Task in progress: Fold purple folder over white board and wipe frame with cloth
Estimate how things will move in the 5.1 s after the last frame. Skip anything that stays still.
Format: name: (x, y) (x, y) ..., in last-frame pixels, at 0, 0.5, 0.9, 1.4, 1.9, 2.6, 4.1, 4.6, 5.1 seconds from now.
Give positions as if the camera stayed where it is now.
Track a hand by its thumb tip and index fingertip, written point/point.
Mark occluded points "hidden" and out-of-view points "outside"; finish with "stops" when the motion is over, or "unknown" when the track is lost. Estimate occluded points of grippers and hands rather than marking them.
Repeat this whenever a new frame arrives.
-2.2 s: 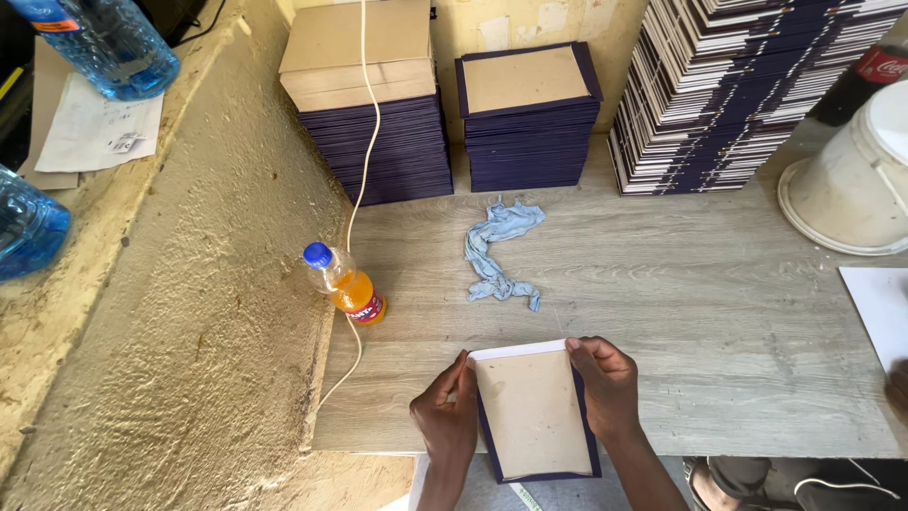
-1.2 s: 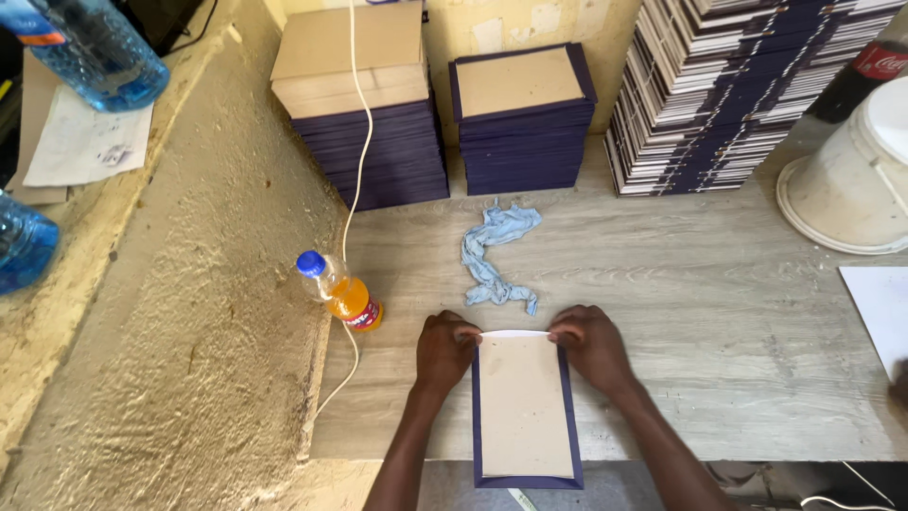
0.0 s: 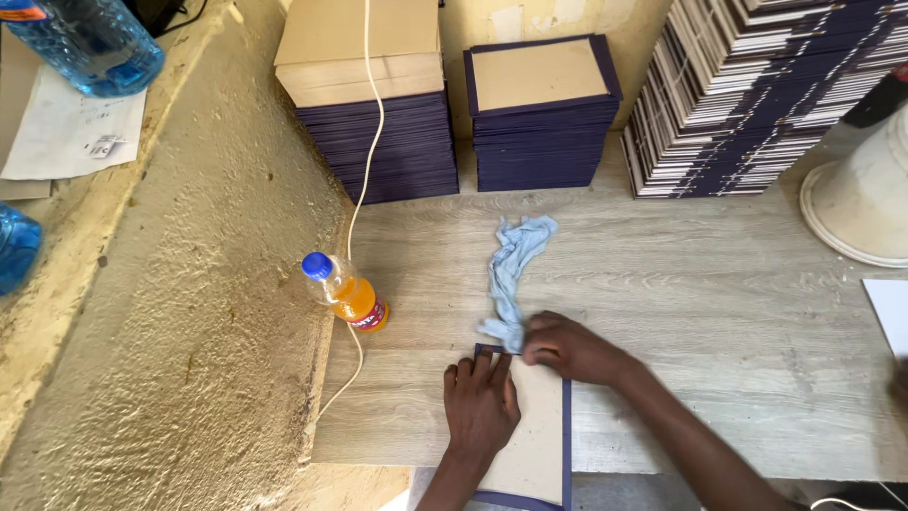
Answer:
purple-covered cardboard folder: (526, 426) (531, 428) (532, 431) (525, 428) (526, 453) (625, 256) (536, 68) stops
light blue cloth: (506, 277) (504, 280) (513, 286) (550, 280) stops
left hand: (507, 386)/(507, 361) (514, 400)/(516, 374) (509, 402)/(516, 380) (507, 401)/(513, 390) (499, 415)/(514, 397) (544, 148)/(532, 96) (485, 111)/(464, 99) (486, 73)/(466, 83) (490, 95)/(475, 71)
right hand: (524, 367)/(534, 374) (540, 357)/(534, 367) (556, 364)/(556, 377) (627, 460)/(624, 490) unknown

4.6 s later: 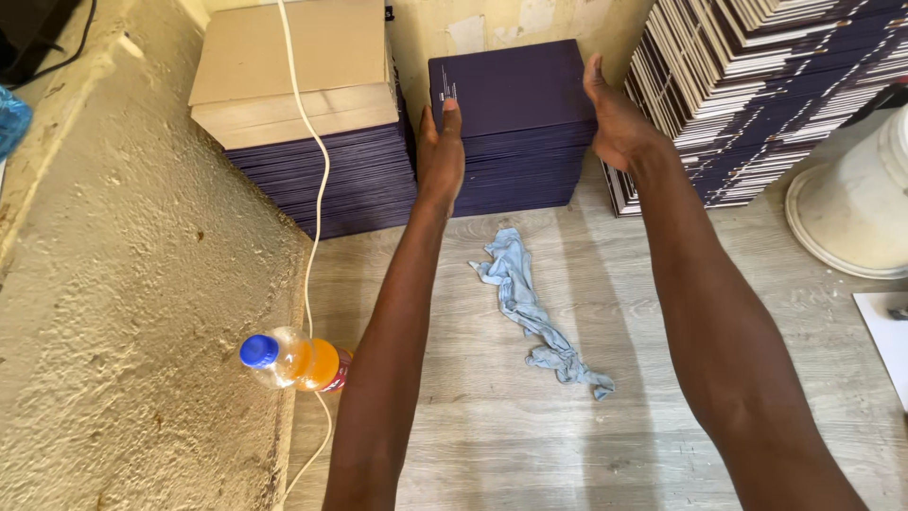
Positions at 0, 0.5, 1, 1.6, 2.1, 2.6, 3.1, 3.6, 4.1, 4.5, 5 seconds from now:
left hand: (449, 102)/(427, 107) (456, 125)/(437, 95) (491, 99)/(449, 77) (495, 110)/(453, 80) (497, 111)/(452, 82) (497, 112)/(453, 82) (496, 111)/(453, 82) (496, 108)/(471, 81) (516, 106)/(472, 122) (553, 103)/(494, 103) (543, 115)/(473, 83)
right hand: (599, 58)/(598, 73) (580, 89)/(563, 76) (574, 90)/(572, 66) (581, 93)/(580, 66) (582, 94)/(579, 68) (582, 93)/(579, 69) (582, 93)/(579, 68) (580, 91)/(578, 77) (554, 102)/(574, 98) (548, 117)/(581, 101) (577, 194)/(580, 143)

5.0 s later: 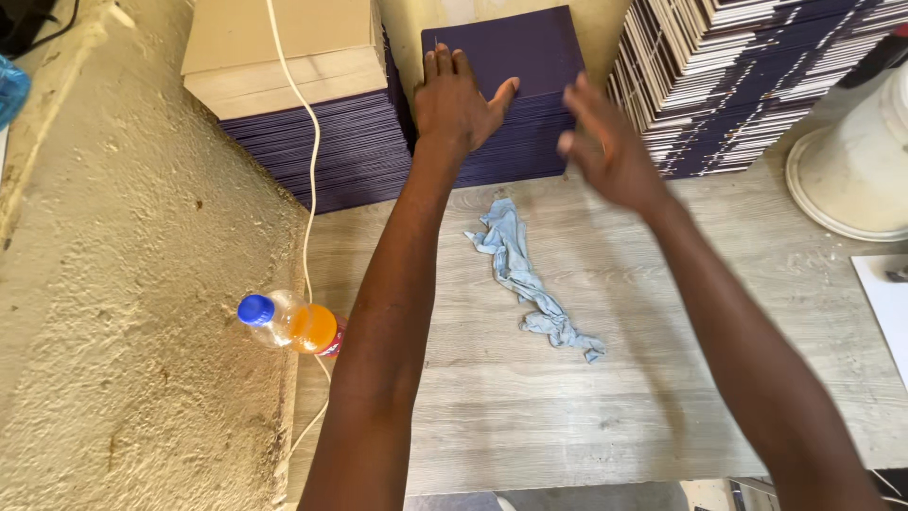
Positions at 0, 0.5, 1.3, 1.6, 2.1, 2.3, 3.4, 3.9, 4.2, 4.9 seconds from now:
light blue cloth: (526, 284) (614, 312) (459, 361) (635, 399) (428, 226) (460, 287) (466, 269) stops
cardboard panel with white-edged cover paper: hidden hidden hidden hidden hidden (855, 353) (777, 370) (800, 395) (802, 394) (757, 400)
left hand: (526, 76)/(456, 46) (487, 242)/(454, 194) (512, 417)/(476, 373) (597, 434)/(652, 411) (425, 239)/(433, 203) (456, 316)/(470, 285) (713, 434)/(691, 423) (772, 421)/(751, 404) (780, 488)/(782, 438) (556, 428)/(583, 402)
right hand: (561, 155)/(564, 104) (675, 355)/(673, 324) (515, 449)/(494, 393) (678, 431)/(686, 413) (678, 446)/(664, 431) (671, 453)/(655, 443) (728, 496)/(709, 479) outside/(711, 479) (839, 480)/(825, 470) (871, 495)/(854, 494)

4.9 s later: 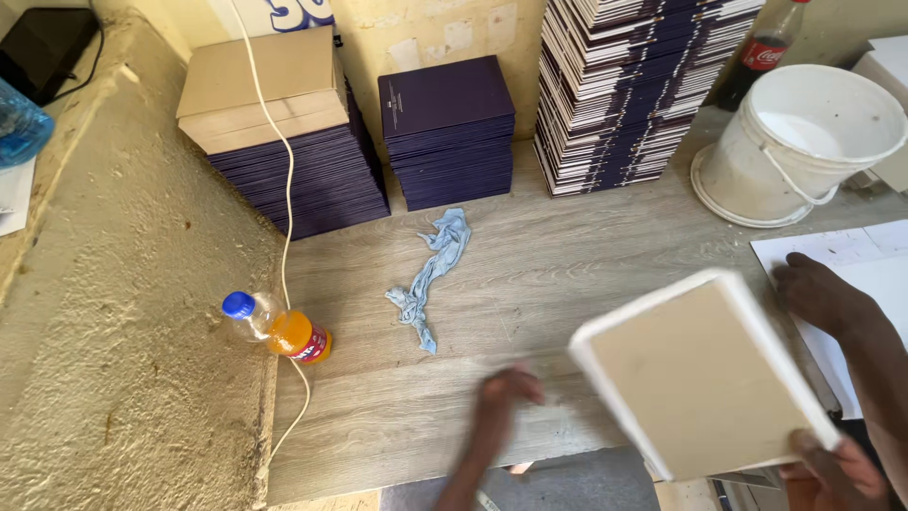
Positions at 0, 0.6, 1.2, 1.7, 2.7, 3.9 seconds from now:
light blue cloth: (430, 275) (430, 275) (430, 275) (430, 275) (477, 288) (431, 243)
cardboard panel with white-edged cover paper: (701, 378) (481, 396) (483, 396) stops
left hand: (520, 406)/(545, 385) (438, 368)/(430, 360) (459, 384)/(464, 357) (470, 380)/(470, 352) (468, 383)/(472, 352) (464, 376)/(464, 353)
right hand: (798, 446)/(787, 449) (529, 356)/(533, 352) (482, 373)/(477, 367) (485, 389)/(478, 367) (515, 365)/(519, 362) (521, 348)/(522, 348)

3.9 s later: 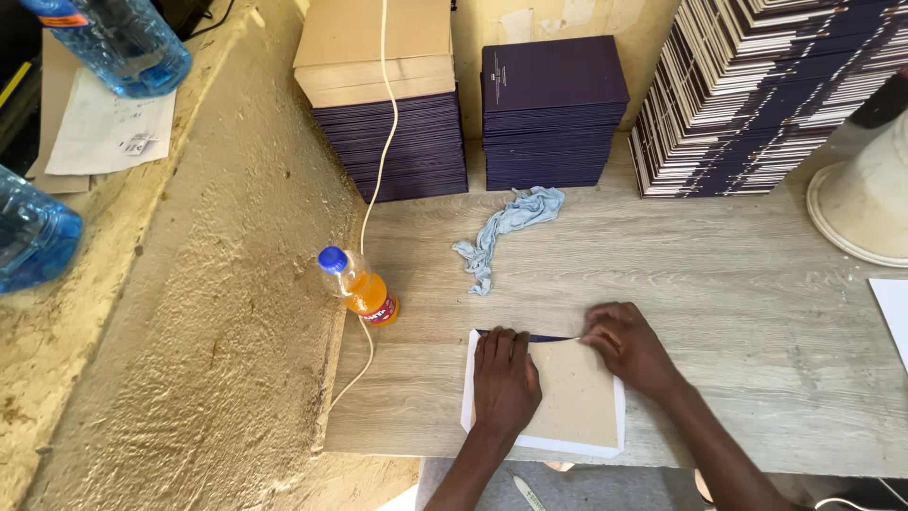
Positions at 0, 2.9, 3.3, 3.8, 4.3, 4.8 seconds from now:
cardboard panel with white-edged cover paper: (548, 393) (548, 355) (555, 362) (553, 362) (549, 352) (542, 350)
left hand: (526, 367)/(528, 345) (527, 400)/(523, 376) (533, 408)/(532, 386) (531, 406)/(529, 384) (522, 400)/(518, 374) (515, 399)/(514, 372)
right hand: (584, 348)/(584, 349) outside outside outside (725, 390)/(651, 398) (668, 422)/(633, 394)

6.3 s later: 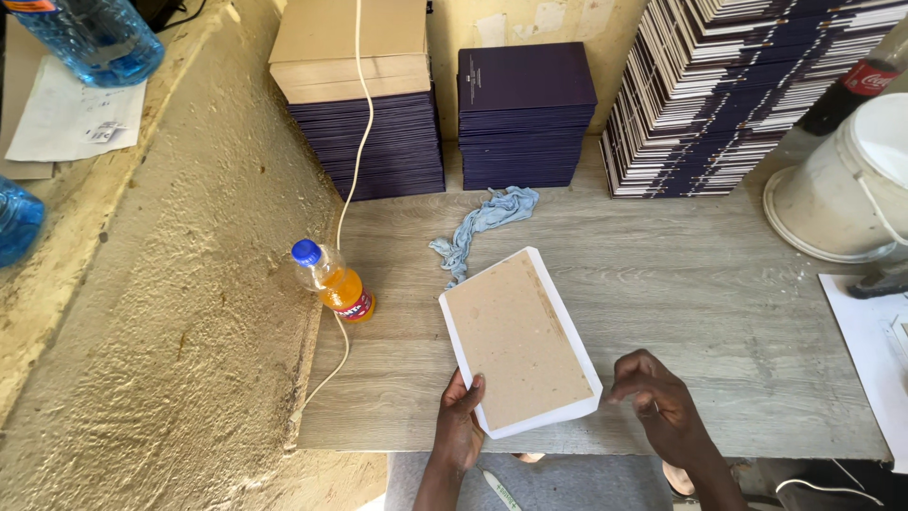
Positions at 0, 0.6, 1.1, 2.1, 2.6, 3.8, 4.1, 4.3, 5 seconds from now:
light blue cloth: (480, 221) (480, 221) (480, 221) (484, 235) (540, 258) (601, 214) stops
cardboard panel with white-edged cover paper: (518, 341) (501, 332) (491, 328) (505, 423) (508, 430) (514, 402) (513, 425) (519, 409) (523, 372)
left hand: (484, 386)/(486, 364) (475, 382)/(472, 357) (469, 378)/(465, 356) (527, 485)/(505, 453) (529, 487)/(515, 464) (444, 442)/(450, 426) (468, 427)/(467, 397) (477, 405)/(469, 363) (471, 342)/(465, 324)
right hand: (645, 405)/(607, 411) (628, 425)/(593, 390) (584, 412)/(571, 368) (487, 246)/(506, 240) (555, 271)/(583, 288) (585, 412)/(583, 359) (579, 416)/(577, 378) (584, 393)/(583, 353) (542, 349)/(547, 299)

